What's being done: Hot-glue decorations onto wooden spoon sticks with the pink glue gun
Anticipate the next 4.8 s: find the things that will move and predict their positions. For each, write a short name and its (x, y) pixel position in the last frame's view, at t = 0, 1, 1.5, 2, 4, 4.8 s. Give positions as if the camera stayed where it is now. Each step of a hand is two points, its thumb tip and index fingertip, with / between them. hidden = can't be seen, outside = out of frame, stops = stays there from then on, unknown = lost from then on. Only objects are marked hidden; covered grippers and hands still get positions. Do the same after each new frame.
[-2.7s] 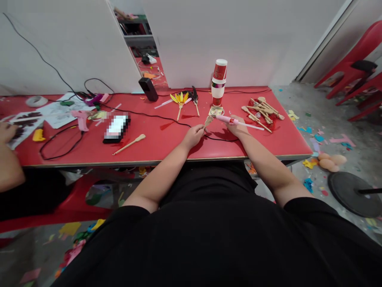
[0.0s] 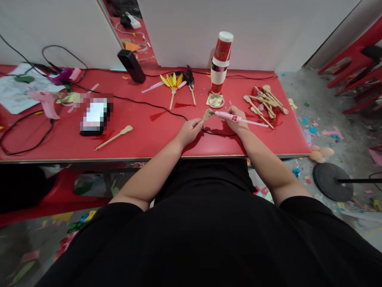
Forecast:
pink glue gun: (229, 117) (222, 95) (219, 107) (221, 112) (224, 103) (220, 109)
wooden spoon stick with red tassel: (204, 120) (203, 102) (199, 102) stops
left hand: (205, 122)/(202, 129) (206, 101)/(204, 111) (202, 101)/(202, 110) (199, 100)/(201, 111) (199, 96)/(202, 109) (200, 97)/(201, 109)
right hand: (219, 115)/(228, 117) (212, 98)/(215, 111) (210, 110)/(214, 115) (210, 111)/(213, 117) (213, 105)/(218, 112) (211, 111)/(210, 115)

